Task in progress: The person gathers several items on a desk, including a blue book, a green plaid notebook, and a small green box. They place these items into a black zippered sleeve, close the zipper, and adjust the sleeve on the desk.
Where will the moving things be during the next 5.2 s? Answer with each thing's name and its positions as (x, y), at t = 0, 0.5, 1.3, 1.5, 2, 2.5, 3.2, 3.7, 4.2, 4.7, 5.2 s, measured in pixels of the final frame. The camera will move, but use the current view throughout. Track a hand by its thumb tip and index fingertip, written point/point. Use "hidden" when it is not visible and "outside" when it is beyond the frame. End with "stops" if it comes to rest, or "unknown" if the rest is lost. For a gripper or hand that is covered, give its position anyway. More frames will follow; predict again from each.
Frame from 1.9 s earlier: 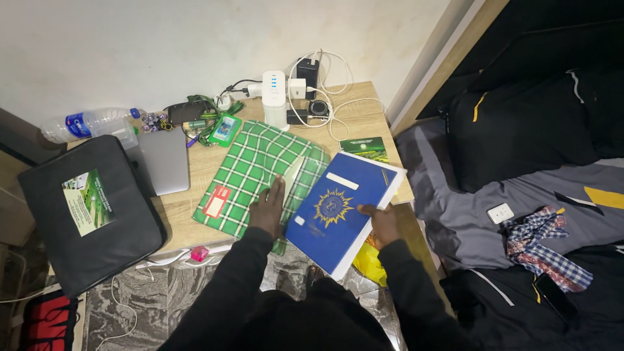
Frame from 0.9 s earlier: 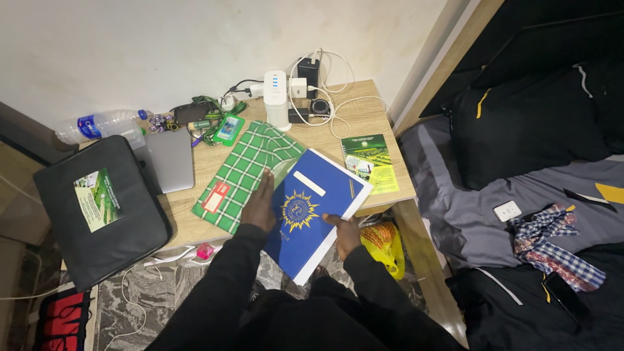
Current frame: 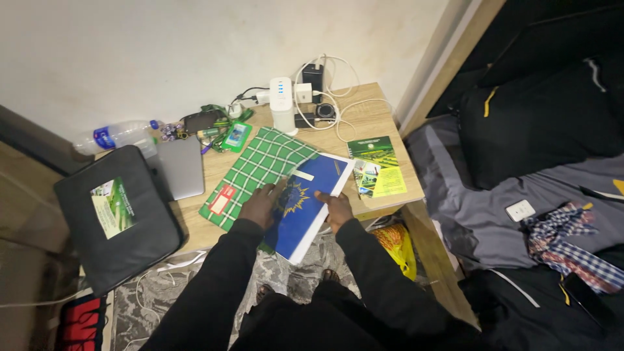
blue book with gold emblem: (306, 203) (295, 192) (293, 192) (297, 192) (298, 192) (295, 192) (290, 195) (279, 205) (292, 203) (296, 190) (301, 177)
green plaid folder: (258, 175) (265, 177) (268, 185) (269, 186) (267, 190) (264, 197) (267, 189) (268, 188) (270, 191) (263, 194) (268, 188)
green and yellow spiral notebook: (376, 167) (376, 167) (376, 167) (376, 167) (376, 167) (376, 167) (376, 167) (376, 167) (376, 167) (376, 167) (383, 180)
left hand: (269, 211)/(282, 176) (267, 205)/(274, 177) (276, 207)/(275, 184) (279, 213)/(277, 186) (285, 219)/(279, 213) (282, 222)/(276, 212) (280, 232)/(262, 210) (246, 227)/(237, 211) (258, 243)/(234, 240) (259, 246)/(245, 221) (281, 209)/(274, 202)
right hand: (316, 195)/(316, 190) (291, 193)/(292, 191) (303, 209)/(308, 209) (309, 203)/(311, 197) (304, 177)/(305, 176) (300, 187)/(300, 191) (285, 212)/(293, 211) (271, 249)/(255, 242) (274, 255)/(270, 250) (308, 226)/(306, 221) (374, 200)/(417, 184)

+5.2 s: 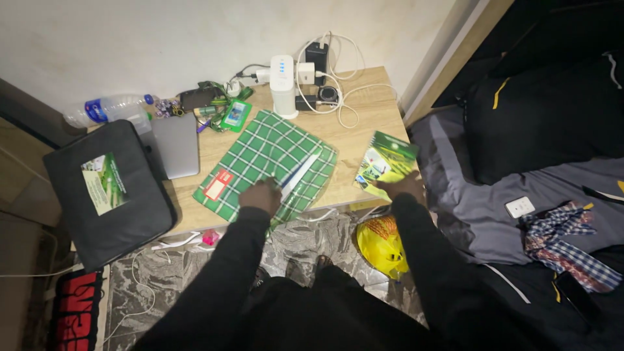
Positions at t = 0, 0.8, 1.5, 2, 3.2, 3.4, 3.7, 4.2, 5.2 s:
green plaid folder: (266, 166) (269, 156) (267, 155) (265, 153) (271, 167) (262, 161) (250, 159) (241, 163) (241, 163)
green and yellow spiral notebook: (386, 165) (357, 169) (290, 165) hidden hidden hidden hidden hidden hidden
green ID card holder with lanyard: (235, 114) (235, 114) (235, 114) (235, 114) (235, 114) (235, 114) (230, 118) (218, 87) (281, 122)
left hand: (278, 188)/(271, 180) (286, 145)/(279, 144) (281, 157)/(283, 142) (286, 162)/(284, 145) (239, 140)/(235, 137) (233, 132)/(223, 123) (226, 138)/(216, 122) (171, 61)/(170, 55) (254, 134)/(257, 110)
right hand: (374, 184)/(419, 171) (368, 185)/(363, 172) (294, 172)/(293, 171) (284, 158)/(281, 159) (314, 151)/(318, 160) (310, 143)/(314, 154) (287, 135)/(291, 147) (237, 107)/(254, 91) (274, 103)/(267, 98)

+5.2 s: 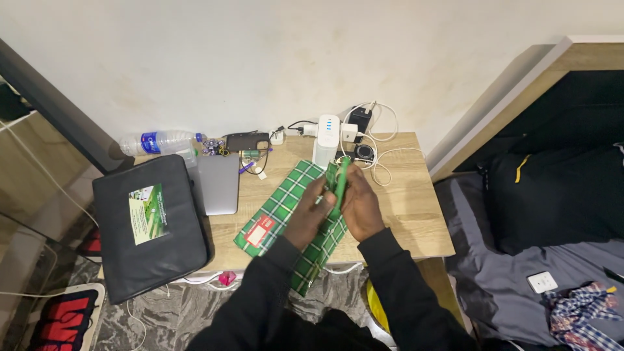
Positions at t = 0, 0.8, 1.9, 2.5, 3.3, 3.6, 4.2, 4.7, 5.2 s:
green plaid folder: (291, 216) (291, 216) (291, 216) (291, 216) (291, 216) (291, 216) (291, 216) (292, 219) (304, 220)
green ID card holder with lanyard: (338, 185) (334, 191) (333, 211) (317, 208) (327, 214) (332, 224) (336, 233) (361, 212) (350, 235)
left hand: (330, 199)/(331, 177) (331, 219)/(337, 223) (321, 207)/(315, 199) (312, 203)/(322, 202) (326, 225)/(313, 207) (330, 221)/(324, 227) (329, 247)/(319, 230) (319, 240)/(324, 231) (326, 257)/(328, 237)
right hand: (349, 173)/(340, 166) (339, 197)/(343, 192) (339, 216)/(339, 205) (330, 211)/(328, 205) (333, 207)/(333, 194) (335, 213)/(335, 204) (335, 237)/(331, 225) (363, 212)/(360, 203) (351, 237)/(354, 229)

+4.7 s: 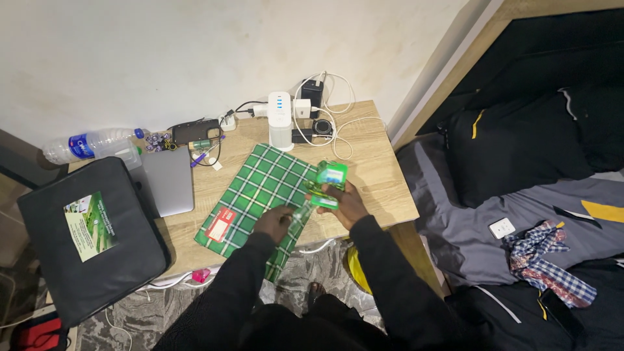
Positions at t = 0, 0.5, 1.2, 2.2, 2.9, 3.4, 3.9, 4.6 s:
green plaid folder: (257, 205) (272, 207) (300, 210) (299, 211) (265, 214) (239, 222) (239, 211) (245, 200)
green ID card holder with lanyard: (329, 185) (325, 209) (311, 192) hidden hidden hidden hidden hidden
left hand: (290, 221)/(294, 210) (299, 236)/(299, 216) (266, 188)/(256, 190) (275, 192)/(268, 192) (283, 243)/(265, 207) (261, 255)/(263, 216) (281, 224)/(278, 223) (277, 215)/(271, 214)
right hand: (325, 186)/(323, 177) (323, 211)/(325, 203) (306, 192)/(305, 194) (261, 213)/(255, 204) (328, 214)/(341, 207) (290, 221)/(288, 213) (286, 220)/(284, 214) (282, 213)/(281, 210)

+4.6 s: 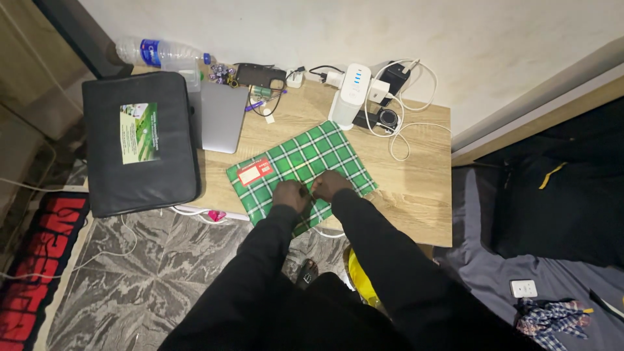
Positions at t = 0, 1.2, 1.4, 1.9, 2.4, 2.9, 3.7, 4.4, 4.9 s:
green plaid folder: (302, 175) (303, 177) (303, 175) (298, 177) (304, 181) (307, 184) (315, 174) (302, 173) (310, 173)
left hand: (309, 193)/(303, 190) (312, 201)/(310, 196) (306, 191)/(305, 191) (304, 210)/(298, 205) (309, 204)/(307, 202) (295, 231)/(291, 209) (263, 196)/(266, 198) (295, 169)/(297, 169) (265, 157)/(258, 163)
right hand: (315, 195)/(315, 191) (319, 198)/(318, 195) (317, 192)/(318, 191) (329, 183)/(331, 181) (343, 195)/(339, 195) (332, 193)/(335, 189) (314, 158)/(337, 134) (293, 167)/(309, 145) (309, 166)/(317, 150)

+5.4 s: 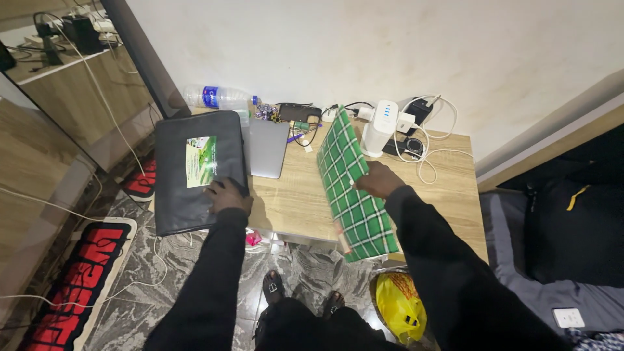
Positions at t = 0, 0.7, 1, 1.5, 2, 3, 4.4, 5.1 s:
green plaid folder: (354, 192) (366, 209) (366, 213) (384, 229) (406, 245) (385, 244) (346, 213) (344, 221)
black zippered sleeve with green label: (201, 171) (223, 161) (267, 182) (266, 190) (306, 201) (316, 193) (339, 176) (346, 177)
left hand: (250, 199)/(223, 180) (146, 176)/(141, 161) (234, 196)/(228, 158) (300, 237)/(298, 218) (293, 254)/(319, 221) (325, 236)/(329, 222) (314, 182)/(318, 177) (317, 189)/(321, 186)
right hand: (358, 186)/(363, 178) (388, 204)/(382, 204) (389, 207)/(383, 207) (407, 228)/(400, 225) (435, 251)/(424, 243) (417, 261)/(411, 253) (356, 222)/(356, 216) (363, 207)/(372, 226)

